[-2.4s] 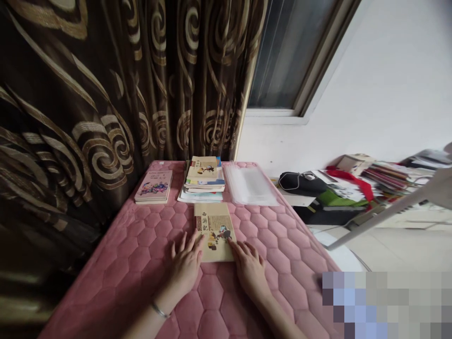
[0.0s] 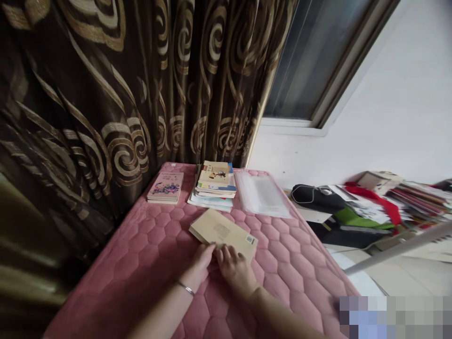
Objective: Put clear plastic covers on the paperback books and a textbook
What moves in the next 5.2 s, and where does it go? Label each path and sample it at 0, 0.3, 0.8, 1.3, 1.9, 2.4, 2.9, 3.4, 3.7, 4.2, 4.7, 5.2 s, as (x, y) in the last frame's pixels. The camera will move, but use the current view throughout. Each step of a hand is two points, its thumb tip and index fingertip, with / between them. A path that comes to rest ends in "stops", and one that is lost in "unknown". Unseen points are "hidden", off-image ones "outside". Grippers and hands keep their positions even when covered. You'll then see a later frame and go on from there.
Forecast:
tan paperback book: (224, 234) (223, 242) (226, 248) stops
clear plastic book cover: (224, 234) (223, 242) (226, 248) (226, 249) (225, 251) (225, 252) (226, 250) (227, 230) (222, 211) (222, 211) (222, 215) (222, 215)
left hand: (218, 242)/(221, 243) (196, 234)/(194, 234) (200, 260)/(198, 243) (203, 273)/(210, 253) (202, 260)/(197, 235) (200, 260)/(202, 238) (194, 253)/(205, 245) (201, 231)/(199, 220) (198, 227)/(196, 219) stops
right hand: (223, 255)/(215, 248) (233, 266)/(229, 267) (248, 266)/(242, 271) (248, 268)/(238, 265) (251, 258)/(244, 259) (258, 270)/(248, 260) (262, 274)/(251, 259) (264, 229)/(258, 231) (247, 196)/(245, 200) (241, 191)/(242, 187) (226, 282)/(219, 261) (230, 270)/(219, 262)

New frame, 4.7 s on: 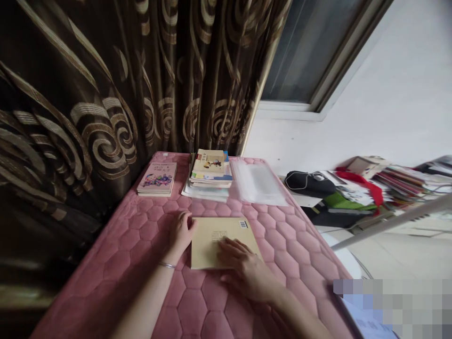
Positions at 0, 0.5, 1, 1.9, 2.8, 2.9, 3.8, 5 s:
tan paperback book: (222, 242) (223, 242) (221, 243) (225, 237) (227, 238) (228, 245) (226, 252) (227, 255)
clear plastic book cover: (218, 207) (218, 207) (218, 207) (224, 202) (227, 202) (226, 204) (226, 205) (219, 211)
left hand: (192, 220)/(192, 215) (193, 220)/(192, 215) (188, 216)/(194, 215) (196, 219)/(193, 218) (234, 273)/(242, 261) (237, 286)/(242, 272) (197, 222)/(198, 224) (197, 213)/(196, 206)
right hand: (224, 277)/(216, 256) (227, 265)/(216, 257) (235, 239)/(228, 237) (248, 215)/(250, 225) (251, 221)/(259, 207) (248, 223)/(250, 209) (211, 234)/(204, 222) (211, 245)/(201, 227)

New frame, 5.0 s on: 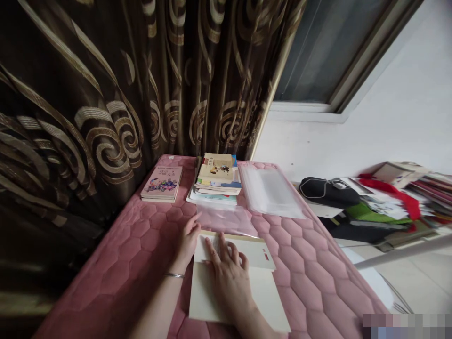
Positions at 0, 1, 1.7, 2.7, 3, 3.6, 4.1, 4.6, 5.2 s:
clear plastic book cover: (226, 221) (223, 217) (227, 214) stops
right hand: (217, 260)/(207, 239) (240, 242)/(240, 234) (254, 231)/(260, 222) (259, 233)/(260, 234) (259, 232)/(262, 235) (259, 231)/(261, 235) (259, 232)/(260, 234) (262, 236)/(268, 248) (260, 237)/(267, 242)

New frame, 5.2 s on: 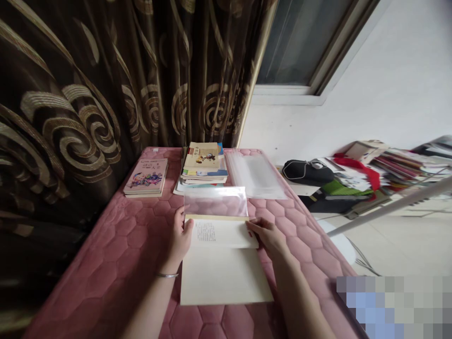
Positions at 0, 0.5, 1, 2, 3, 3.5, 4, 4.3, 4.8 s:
right hand: (245, 222)/(252, 225) (246, 222)/(251, 227) (246, 225)/(250, 223) (246, 224)/(248, 218) (245, 222)/(245, 221) (243, 223)/(252, 234) stops

